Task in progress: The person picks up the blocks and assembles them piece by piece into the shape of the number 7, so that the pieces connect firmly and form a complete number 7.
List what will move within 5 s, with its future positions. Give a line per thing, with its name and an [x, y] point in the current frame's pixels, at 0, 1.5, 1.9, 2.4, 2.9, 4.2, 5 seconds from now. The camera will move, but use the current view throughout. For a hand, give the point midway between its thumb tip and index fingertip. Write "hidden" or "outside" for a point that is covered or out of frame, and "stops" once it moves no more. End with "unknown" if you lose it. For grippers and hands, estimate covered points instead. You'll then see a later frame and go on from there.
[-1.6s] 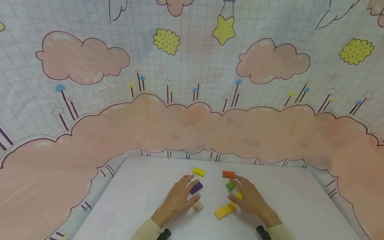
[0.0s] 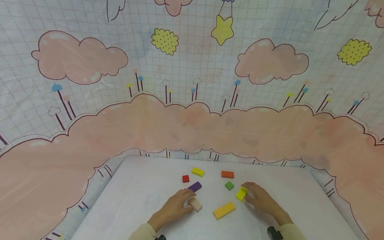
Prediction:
plain wooden block: [195, 204] [194, 208] [194, 208] [195, 206] [195, 206] [195, 212] [197, 213]
bright yellow block: [241, 193] [243, 198] [244, 198] [244, 195] [238, 194] [217, 199] [209, 203]
left hand: [191, 202] [190, 208] [190, 209] [191, 207] [191, 207] [191, 215] [192, 216]
right hand: [238, 191] [240, 197] [240, 199] [239, 196] [234, 194] [213, 200] [205, 204]

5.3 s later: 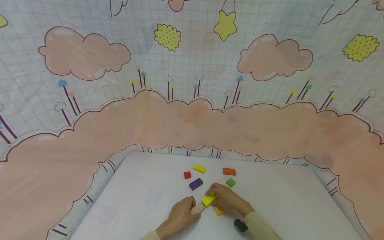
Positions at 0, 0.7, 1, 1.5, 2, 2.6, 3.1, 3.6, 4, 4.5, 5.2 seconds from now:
plain wooden block: [198, 208] [198, 208] [197, 207] [195, 206] [196, 207] [195, 210] [196, 211] [197, 214] stops
right hand: [204, 200] [202, 201] [204, 198] [208, 197] [209, 199] [206, 200] [206, 199] [205, 200] [204, 201] [206, 198] [216, 194]

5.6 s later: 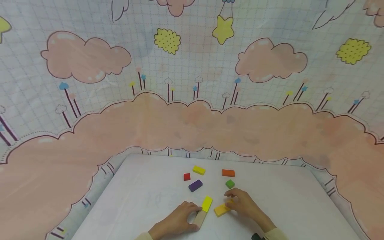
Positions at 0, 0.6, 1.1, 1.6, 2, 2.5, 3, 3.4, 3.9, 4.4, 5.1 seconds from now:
long amber-yellow block: [223, 209] [225, 209] [226, 206] [227, 205] [226, 206] [227, 206] [229, 199] [228, 191] [226, 186] [223, 186] [220, 186]
right hand: [220, 200] [224, 205] [226, 203] [226, 204] [226, 204] [227, 204] [229, 197] [229, 190] [227, 184] [223, 183] [219, 183]

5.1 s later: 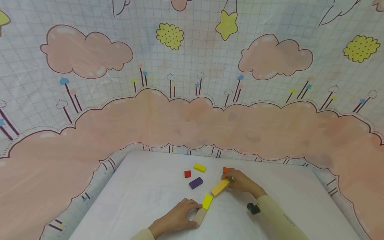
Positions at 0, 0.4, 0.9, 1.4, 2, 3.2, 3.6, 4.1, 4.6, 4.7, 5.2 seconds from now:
plain wooden block: [200, 215] [201, 216] [201, 214] [201, 215] [200, 216] [201, 215] [201, 215] [206, 218] stops
left hand: [198, 216] [198, 216] [199, 214] [198, 214] [197, 216] [199, 215] [199, 215] [204, 217] stops
right hand: [220, 184] [219, 183] [217, 182] [213, 182] [211, 184] [212, 183] [212, 183] stops

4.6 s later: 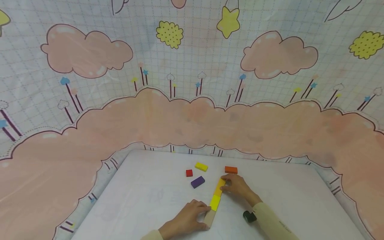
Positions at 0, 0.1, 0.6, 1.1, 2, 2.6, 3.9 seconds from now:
left hand: [207, 218] [207, 218] [207, 219] [207, 215] [213, 199] stops
right hand: [216, 183] [216, 183] [217, 184] [217, 184] [217, 184] [216, 184] [230, 170]

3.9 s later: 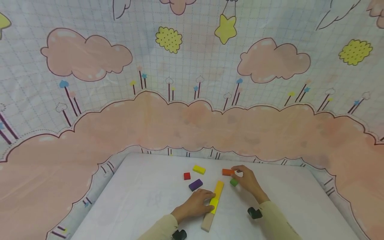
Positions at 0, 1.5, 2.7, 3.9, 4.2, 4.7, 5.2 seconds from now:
dark orange block: [228, 172] [228, 172] [228, 173] [231, 171] [233, 171] [235, 170] [236, 170]
right hand: [228, 172] [229, 171] [228, 174] [231, 172] [233, 172] [236, 169] [238, 168]

